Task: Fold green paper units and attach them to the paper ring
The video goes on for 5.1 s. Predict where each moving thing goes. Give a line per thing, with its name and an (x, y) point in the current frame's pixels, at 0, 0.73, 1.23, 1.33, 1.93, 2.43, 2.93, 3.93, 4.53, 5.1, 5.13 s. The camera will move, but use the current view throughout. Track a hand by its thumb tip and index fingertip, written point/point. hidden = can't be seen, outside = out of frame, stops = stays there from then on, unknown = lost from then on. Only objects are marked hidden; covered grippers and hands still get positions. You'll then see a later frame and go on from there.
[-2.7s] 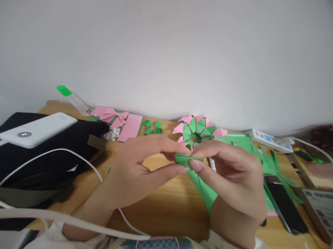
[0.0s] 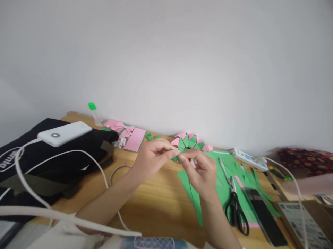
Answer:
small folded green paper unit: (176, 158) (165, 201) (155, 160) (154, 155) (155, 154) (155, 154) (155, 154) hidden hidden hidden hidden
green rectangular paper sheet: (198, 204) (198, 204) (198, 217) (199, 222) (173, 215) (192, 177) (211, 172) (192, 154) stops
left hand: (177, 151)/(178, 157) (168, 197)/(163, 196) unknown
right hand: (180, 156)/(179, 162) (182, 205)/(176, 201) (201, 244)/(202, 222) outside/(204, 229) (191, 218)/(185, 213) (214, 174)/(210, 171) (206, 154)/(207, 150) (202, 149)/(205, 149) (205, 147)/(207, 146) stops

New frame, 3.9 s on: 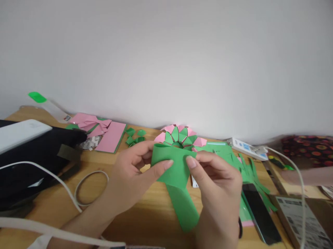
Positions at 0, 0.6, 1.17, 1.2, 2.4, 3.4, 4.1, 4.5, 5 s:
green rectangular paper sheet: (172, 166) (171, 169) (171, 172) (171, 172) (168, 157) (167, 178) (176, 189) (172, 170) (171, 158)
left hand: (173, 161)/(172, 151) (172, 161)/(171, 157) (159, 146)/(160, 152) (159, 145)/(160, 152) (148, 143)/(149, 144) (159, 159)/(161, 169) (149, 172)/(157, 184) (162, 190)/(168, 171) (166, 170)/(171, 170)
right hand: (185, 160)/(189, 161) (189, 157)/(191, 157) (188, 155)/(190, 155) (188, 155)/(190, 156) (184, 175)/(183, 179) (189, 163)/(189, 172) (193, 179)/(192, 189) (191, 156)/(191, 161) (171, 171)/(171, 143)

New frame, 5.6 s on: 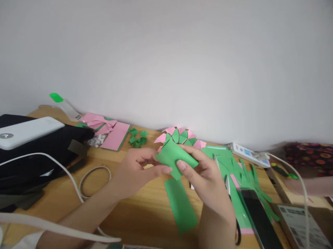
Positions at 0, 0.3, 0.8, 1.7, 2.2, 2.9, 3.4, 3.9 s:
green rectangular paper sheet: (175, 157) (184, 163) (180, 177) (180, 194) (179, 193) (178, 189) stops
left hand: (171, 167)/(169, 167) (169, 174)/(168, 173) (173, 169)/(172, 165) (177, 161)/(174, 164) (175, 164)/(174, 163) stops
right hand: (177, 161)/(174, 146) (192, 153)/(191, 145) (181, 167)/(177, 152) (182, 166)/(182, 160) (182, 168)/(182, 160) (181, 165)/(181, 160) (177, 160)/(177, 159) (179, 159)/(180, 159)

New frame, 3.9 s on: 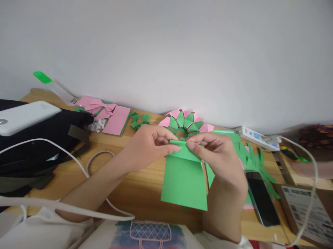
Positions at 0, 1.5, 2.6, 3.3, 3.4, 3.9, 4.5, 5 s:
green rectangular paper sheet: (185, 174) (184, 179) (176, 148) (177, 138) (177, 141) (174, 147) (176, 149) (179, 150)
left hand: (181, 149)/(179, 147) (180, 145)/(182, 153) (170, 133)/(180, 129) (175, 144)/(182, 128) (175, 146)/(184, 131) (170, 141)/(161, 99) (175, 142)/(175, 117) (176, 145)/(178, 131)
right hand: (187, 144)/(187, 145) (189, 150)/(188, 153) (183, 165)/(181, 149) (183, 145)/(203, 138) (190, 141)/(208, 127) (181, 152)/(180, 151) (175, 152)/(171, 147) (180, 149)/(178, 145)

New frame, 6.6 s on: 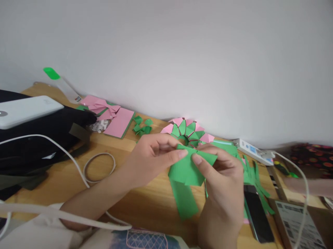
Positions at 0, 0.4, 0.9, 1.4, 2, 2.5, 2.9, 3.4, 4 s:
green rectangular paper sheet: (189, 165) (184, 166) (183, 163) (182, 171) (181, 178) (184, 173) (186, 172) (195, 167) (197, 165)
left hand: (187, 152)/(184, 157) (187, 155)/(180, 164) (181, 145)/(181, 153) (180, 156)/(182, 165) (179, 155)/(177, 163) (174, 150)/(174, 158) (178, 147)/(178, 154) (185, 169)/(186, 157) (191, 163)/(190, 150)
right hand: (192, 155)/(196, 157) (191, 158)/(196, 168) (192, 160)/(196, 168) (193, 161)/(192, 165) (193, 158)/(196, 165) (198, 154)/(201, 160) (190, 154)/(193, 155) (198, 148)/(200, 156) (201, 147)/(203, 159)

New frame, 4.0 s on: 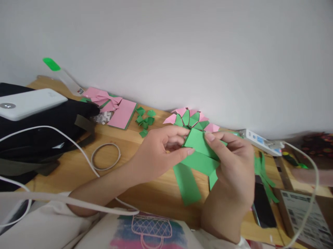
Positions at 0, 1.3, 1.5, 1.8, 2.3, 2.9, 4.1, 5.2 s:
green rectangular paper sheet: (200, 151) (198, 153) (198, 152) (199, 153) (198, 150) (197, 153) (193, 158) (174, 146)
left hand: (194, 150)/(193, 137) (191, 149)/(188, 153) (189, 149)/(186, 153) (189, 148)/(184, 155) (190, 149)/(187, 147) (191, 144)/(184, 151) (187, 140)/(188, 149) (172, 131)/(167, 135)
right hand: (205, 133)/(207, 146) (198, 140)/(206, 140) (198, 138)/(204, 139) (196, 139)/(205, 140) (205, 134)/(207, 133) (193, 143)/(198, 141) (201, 147)/(199, 149) (190, 141)/(191, 154)

